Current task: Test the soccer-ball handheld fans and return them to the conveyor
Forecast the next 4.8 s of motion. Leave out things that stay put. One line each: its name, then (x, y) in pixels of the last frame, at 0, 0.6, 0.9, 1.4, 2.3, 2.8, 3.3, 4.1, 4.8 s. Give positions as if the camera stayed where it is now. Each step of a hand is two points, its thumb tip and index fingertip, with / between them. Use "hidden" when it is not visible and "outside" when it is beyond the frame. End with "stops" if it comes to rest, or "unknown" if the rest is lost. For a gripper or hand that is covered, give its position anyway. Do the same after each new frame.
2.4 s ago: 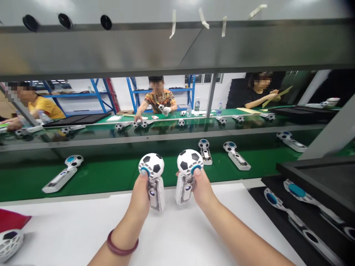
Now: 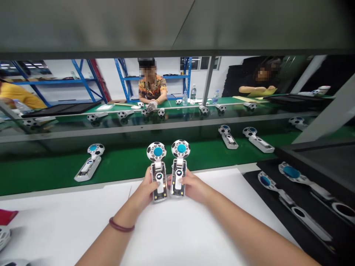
soccer-ball handheld fan: (159, 171) (158, 171) (159, 171) (158, 171) hidden hidden (166, 146) (187, 144) (187, 144)
soccer-ball handheld fan: (179, 168) (179, 169) (179, 169) (177, 170) hidden hidden (239, 128) (212, 142) (212, 142)
soccer-ball handheld fan: (90, 162) (90, 162) (90, 162) (90, 162) (90, 162) (90, 162) (130, 157) (156, 153) (162, 184)

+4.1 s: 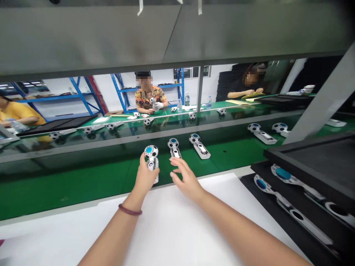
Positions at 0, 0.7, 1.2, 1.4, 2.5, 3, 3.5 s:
soccer-ball handheld fan: (152, 163) (159, 195) (162, 197) (164, 194) (160, 196) (161, 196) (161, 193)
left hand: (159, 168)/(147, 153) (153, 162)/(152, 161) (159, 165)/(157, 164) (153, 170)/(162, 166) (154, 173)/(162, 175) (152, 173)/(162, 174) (157, 174)/(165, 175)
right hand: (173, 173)/(170, 158) (153, 213)/(155, 193) (158, 207)/(158, 196) (158, 205)/(159, 191) (155, 210)/(157, 192) (155, 218)/(157, 193) (157, 213)/(158, 190)

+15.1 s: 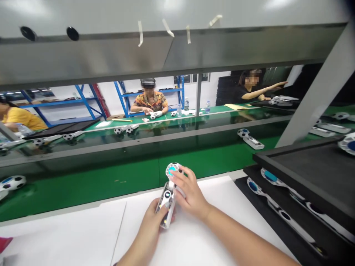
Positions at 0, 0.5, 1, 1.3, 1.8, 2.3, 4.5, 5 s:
soccer-ball handheld fan: (169, 194) (166, 194) (168, 205) (169, 205) (170, 205) (170, 205) hidden hidden
left hand: (171, 202)/(169, 200) (167, 202)/(162, 199) (175, 211)/(171, 198) (177, 212)/(171, 197) (176, 215)/(172, 196) (174, 218)/(171, 197) unknown
right hand: (176, 191)/(168, 179) (181, 180)/(185, 161) (172, 189)/(167, 181) (170, 191)/(162, 191) (170, 193)/(164, 192) (169, 193)/(163, 193) (170, 191)/(165, 190) (168, 194)/(163, 194)

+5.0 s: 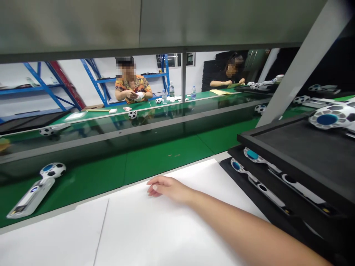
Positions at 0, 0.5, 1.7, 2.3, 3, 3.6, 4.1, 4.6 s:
soccer-ball handheld fan: hidden (93, 157) (145, 152) stops
soccer-ball handheld fan: (40, 189) (40, 189) hidden (130, 203) (141, 188) stops
right hand: (152, 186)/(148, 185) (151, 188)/(148, 187) (150, 185)/(148, 183) (129, 245)/(129, 200) (135, 228)/(136, 193) (134, 231)/(133, 202) (135, 231)/(138, 192) (135, 231)/(138, 194)

